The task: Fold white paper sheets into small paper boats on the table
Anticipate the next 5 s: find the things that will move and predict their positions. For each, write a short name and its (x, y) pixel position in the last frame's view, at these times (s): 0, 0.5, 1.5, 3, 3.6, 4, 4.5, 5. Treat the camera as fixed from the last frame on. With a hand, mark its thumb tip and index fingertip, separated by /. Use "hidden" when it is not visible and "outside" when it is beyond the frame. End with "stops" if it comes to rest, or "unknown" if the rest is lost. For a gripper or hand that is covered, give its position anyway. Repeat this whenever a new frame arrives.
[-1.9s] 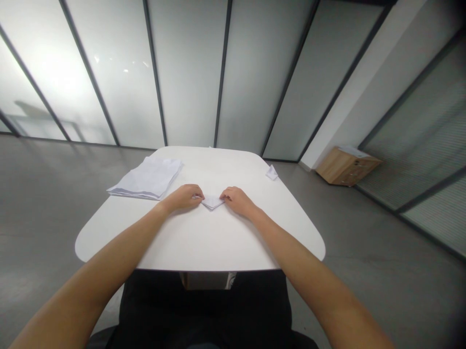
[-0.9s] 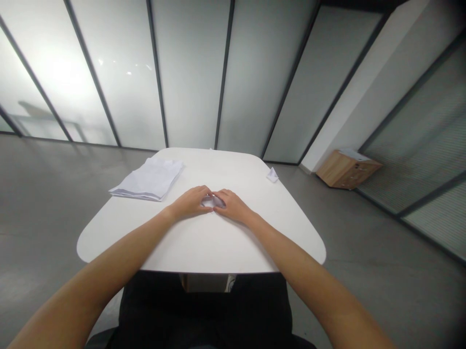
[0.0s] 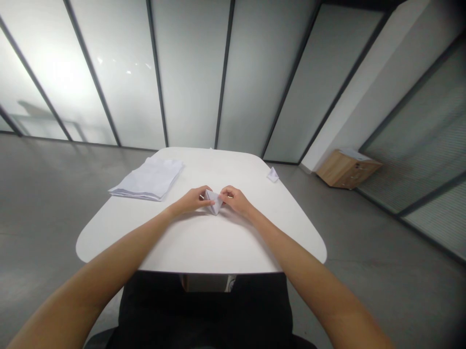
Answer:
left hand: (215, 203)/(212, 196) (209, 198)/(209, 188) (212, 210)/(213, 200) (203, 199)/(208, 199) (207, 203)/(206, 204) (212, 206)/(209, 204) (206, 204)/(205, 202) (208, 205)/(210, 202)
right hand: (219, 196)/(221, 197) (223, 198)/(222, 193) (216, 210)/(215, 200) (225, 201)/(221, 200) (225, 202)/(221, 204) (216, 205)/(215, 204) (221, 205)/(220, 200) (220, 209)/(217, 203)

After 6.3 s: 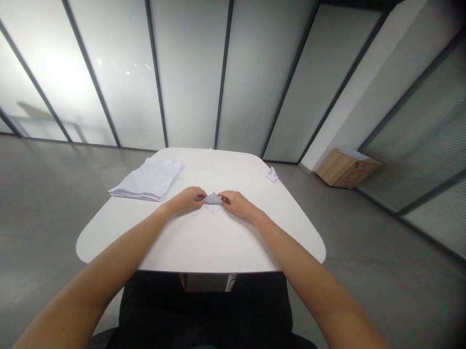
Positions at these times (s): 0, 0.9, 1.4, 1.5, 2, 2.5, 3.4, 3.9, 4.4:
left hand: (203, 201)/(206, 201) (205, 201)/(210, 200) (208, 200)/(208, 201) (209, 201)/(209, 201) (212, 204)/(213, 198) (213, 205)/(213, 195) (213, 201)/(214, 187) (215, 198)/(214, 190) (212, 205)/(216, 196)
right hand: (225, 203)/(216, 198) (223, 201)/(216, 201) (217, 200)/(216, 200) (215, 202)/(215, 198) (214, 204)/(213, 198) (214, 203)/(216, 199) (216, 200)/(217, 191) (216, 200)/(218, 193) (220, 195)/(216, 190)

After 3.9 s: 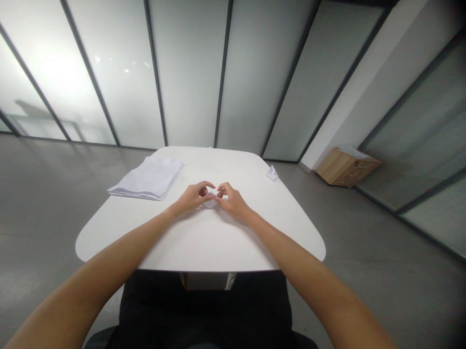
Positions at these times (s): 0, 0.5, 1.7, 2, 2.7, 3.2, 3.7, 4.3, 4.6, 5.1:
white folded paper boat: (211, 199) (213, 198) (212, 198) (213, 199) (212, 197) (213, 196) (213, 197) (246, 174) (257, 172) (258, 171)
left hand: (215, 197)/(214, 189) (211, 204)/(215, 195) (213, 194)/(213, 194) (214, 195)/(213, 196) (202, 192)/(204, 192) (198, 193)/(201, 195) (202, 190)/(204, 189) (200, 193)/(203, 193) stops
right hand: (216, 199)/(218, 192) (220, 194)/(216, 189) (215, 199)/(216, 197) (214, 196)/(214, 194) (222, 196)/(224, 195) (225, 197)/(226, 197) (225, 196)/(223, 193) (253, 175)/(250, 174) (264, 173)/(263, 172) (265, 173)/(264, 172)

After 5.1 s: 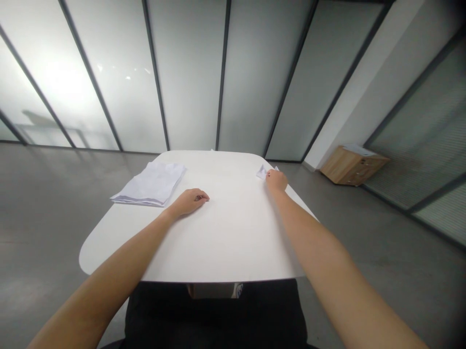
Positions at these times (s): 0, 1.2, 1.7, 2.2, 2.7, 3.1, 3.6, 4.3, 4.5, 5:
white paper sheet: hidden (161, 177) (196, 188) (216, 195) (217, 199) (218, 199) (218, 200) (218, 202) (218, 199) (216, 203)
left hand: (205, 200)/(208, 200) (169, 183)/(166, 185) (218, 206)/(212, 205) (220, 217)/(225, 209) (203, 212)/(204, 191) (201, 213)/(203, 192) (202, 207)/(203, 189) (202, 197)/(201, 194) (202, 191)/(203, 188) (200, 198)/(200, 184)
right hand: (269, 175)/(268, 173) (238, 192)/(237, 189) (234, 191)/(233, 185) (227, 206)/(227, 190) (234, 212)/(231, 191) (238, 212)/(234, 191) (237, 213)/(233, 192) (240, 201)/(236, 192) (240, 195)/(239, 185) (239, 200)/(236, 187)

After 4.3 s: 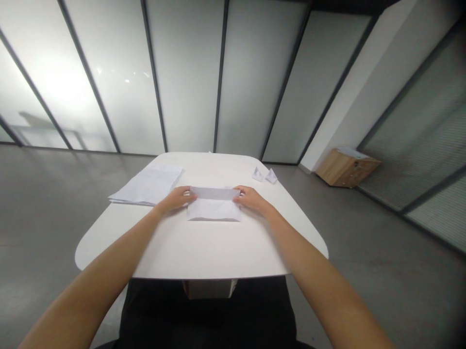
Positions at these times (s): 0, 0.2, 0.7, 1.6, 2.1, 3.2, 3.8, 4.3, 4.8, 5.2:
left hand: (198, 197)/(197, 194) (198, 190)/(199, 188) (196, 197)/(197, 184) (197, 211)/(198, 194) (200, 206)/(205, 185) (202, 204)/(209, 201) (202, 206)/(209, 200) (204, 207)/(207, 204) stops
right hand: (235, 200)/(231, 192) (235, 194)/(234, 184) (234, 200)/(232, 187) (229, 215)/(225, 197) (219, 214)/(214, 199) (217, 214)/(209, 201) (216, 212)/(211, 201) (235, 202)/(232, 196) (230, 198)/(233, 192) (228, 198)/(230, 181)

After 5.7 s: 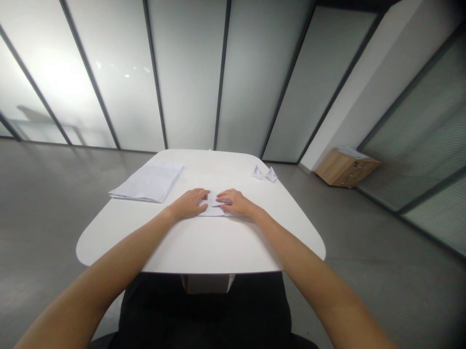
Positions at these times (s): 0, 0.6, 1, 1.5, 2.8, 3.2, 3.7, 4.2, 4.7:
left hand: (207, 206)/(211, 196) (207, 205)/(213, 198) (208, 205)/(213, 201) (212, 215)/(213, 204) (195, 202)/(201, 203) (206, 204)/(206, 202) (204, 202)/(207, 180) (200, 200)/(210, 199) (203, 208)/(211, 203)
right hand: (222, 206)/(216, 201) (233, 205)/(225, 206) (222, 213)/(219, 205) (219, 208)/(216, 206) (233, 204)/(225, 200) (222, 204)/(220, 202) (223, 206)/(220, 186) (228, 200)/(220, 199) (223, 210)/(212, 205)

